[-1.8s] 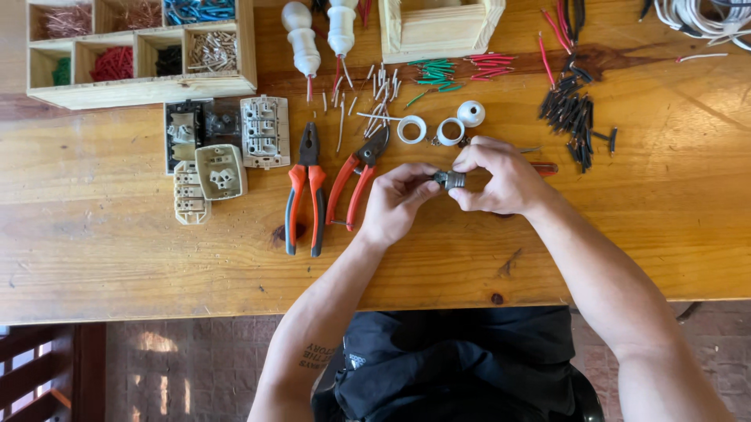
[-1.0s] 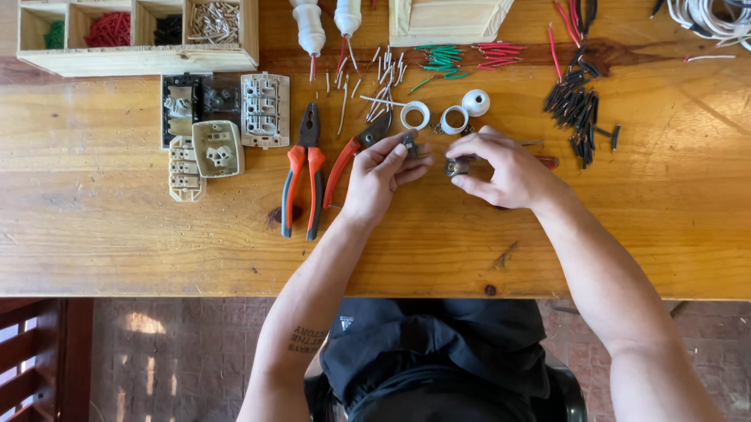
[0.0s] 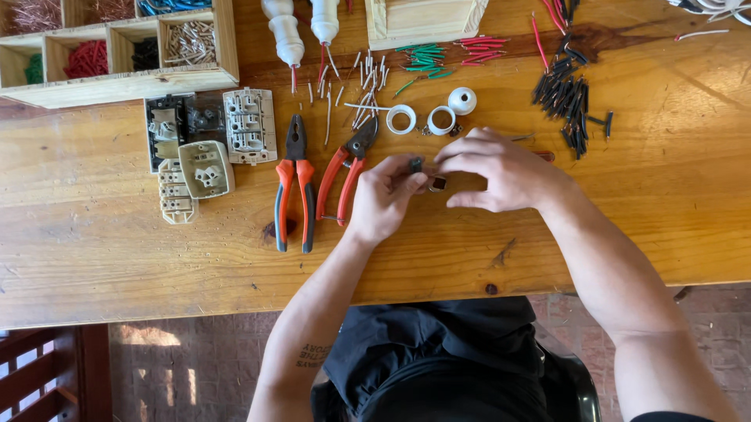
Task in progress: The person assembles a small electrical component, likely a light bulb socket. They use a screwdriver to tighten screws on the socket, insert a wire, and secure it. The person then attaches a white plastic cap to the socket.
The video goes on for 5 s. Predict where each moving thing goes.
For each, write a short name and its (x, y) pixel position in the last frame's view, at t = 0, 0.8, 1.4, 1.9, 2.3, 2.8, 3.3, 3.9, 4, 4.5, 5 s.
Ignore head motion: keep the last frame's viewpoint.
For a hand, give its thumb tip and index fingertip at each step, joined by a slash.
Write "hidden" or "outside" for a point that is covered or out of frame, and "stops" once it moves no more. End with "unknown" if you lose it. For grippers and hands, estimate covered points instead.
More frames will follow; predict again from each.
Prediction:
small dark socket terminal insert: (415, 164) (439, 181) (438, 179) (436, 177) (435, 182) (434, 179) (436, 173) (437, 180) (433, 180) (435, 186) (435, 188)
left hand: (424, 177)/(422, 160) (436, 198)/(435, 176) (436, 197)/(434, 178) (436, 190)/(437, 174) (432, 196)/(435, 184) (433, 192)/(435, 180) (426, 181)/(431, 174) (437, 196)/(435, 170) (437, 195)/(435, 168) (442, 195)/(438, 175) (441, 197)/(438, 178)
right hand: (441, 208)/(437, 174) (438, 196)/(435, 169) (438, 189)/(441, 167) (439, 180)/(441, 178) (438, 185)/(438, 183) (435, 184)/(441, 180) (445, 176)/(438, 161) (446, 176)/(438, 166) (443, 177)/(434, 167) (444, 186)/(440, 180) (442, 187)/(440, 185)

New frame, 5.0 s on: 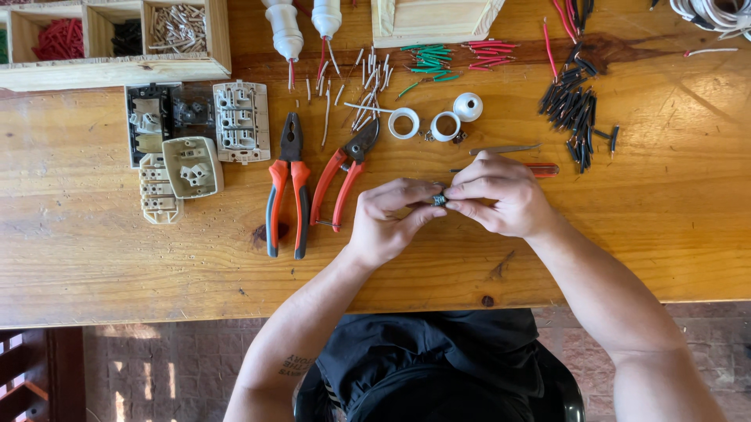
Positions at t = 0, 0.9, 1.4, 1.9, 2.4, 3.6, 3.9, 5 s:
small dark socket terminal insert: (439, 199) (437, 190) (437, 193) (434, 192) (438, 186) (445, 176) (436, 187) (436, 195)
left hand: (445, 208)/(442, 189) (432, 200)/(432, 181) (425, 197)/(435, 188) (423, 189)/(429, 190) (416, 183)/(431, 184) (430, 197)/(437, 176) (425, 191)/(436, 184) (429, 197)/(430, 199)
right hand: (447, 198)/(445, 197) (440, 195)/(435, 180) (442, 197)/(440, 183) (441, 198)/(437, 186) (442, 193)/(438, 179) (442, 183)/(439, 165) (438, 193)/(432, 180) (440, 202)/(438, 190)

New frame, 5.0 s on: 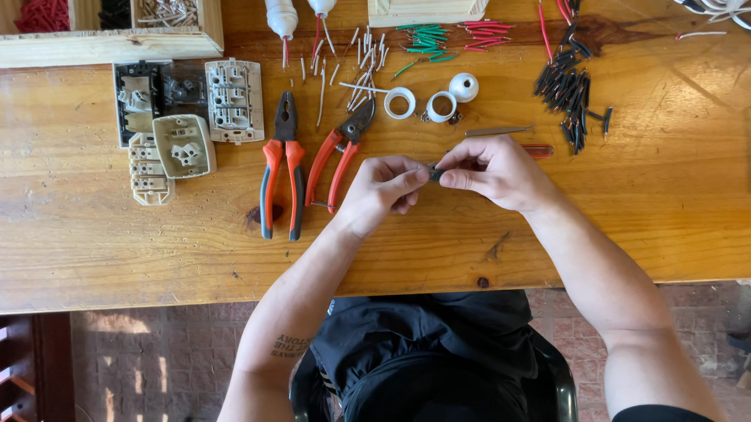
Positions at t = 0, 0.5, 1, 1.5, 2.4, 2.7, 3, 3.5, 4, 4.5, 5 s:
small dark socket terminal insert: (435, 173) (445, 180) (434, 172) (422, 164) (432, 157) (434, 156) (433, 156) (433, 155) (433, 154) hidden hidden
left hand: (428, 174)/(429, 178) (436, 182)/(433, 181) (430, 169)/(426, 171) (412, 162)/(412, 167) (418, 162)/(419, 169) (420, 164)/(420, 170) (421, 163)/(421, 170) (419, 160)/(419, 170) (419, 160)/(418, 167) (418, 161)/(409, 146) (423, 168)/(418, 154)
right hand: (439, 181)/(437, 169) (438, 193)/(437, 174) (440, 182)/(448, 163) (426, 184)/(424, 156) (428, 172)/(442, 157) (429, 171)/(445, 157) (430, 173)/(446, 156) (425, 170)/(439, 155) (425, 169)/(441, 155) (423, 170)/(442, 156) (429, 167)/(435, 156)

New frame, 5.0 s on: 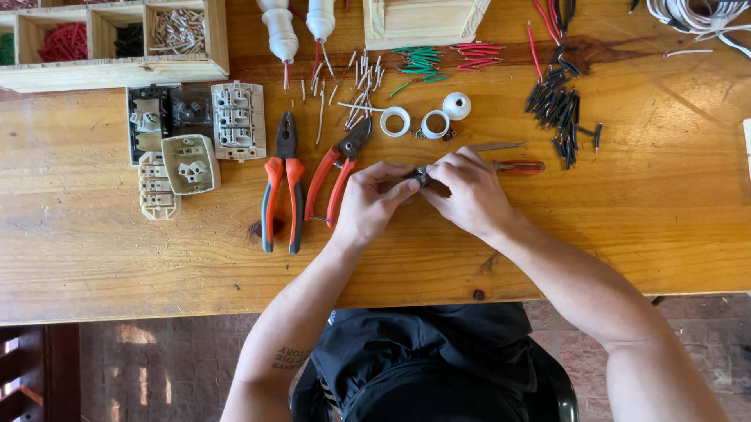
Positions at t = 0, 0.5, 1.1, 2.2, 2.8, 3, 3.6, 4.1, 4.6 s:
threaded metal socket shell: (420, 177) (422, 177) (427, 184) (433, 186) (435, 185) (434, 187) (433, 182) (429, 170) (420, 169)
small dark socket terminal insert: hidden hidden (418, 177) (420, 183) (427, 181) (426, 182) (430, 179) (435, 165) (433, 168)
left hand: (417, 183)/(412, 169) (418, 180)/(418, 163) (413, 180)/(414, 167) (422, 189)/(416, 176) (424, 191)/(421, 180) (424, 191)/(422, 181) (427, 191)/(426, 175) (420, 183)/(418, 161) (413, 180)/(407, 154)
right hand: (423, 182)/(428, 172) (414, 186)/(430, 167) (418, 192)/(424, 171) (415, 198)/(425, 171) (420, 200)/(433, 178) (420, 198)/(432, 179) (420, 197)/(434, 170) (427, 181)/(435, 154) (427, 182)/(432, 155)

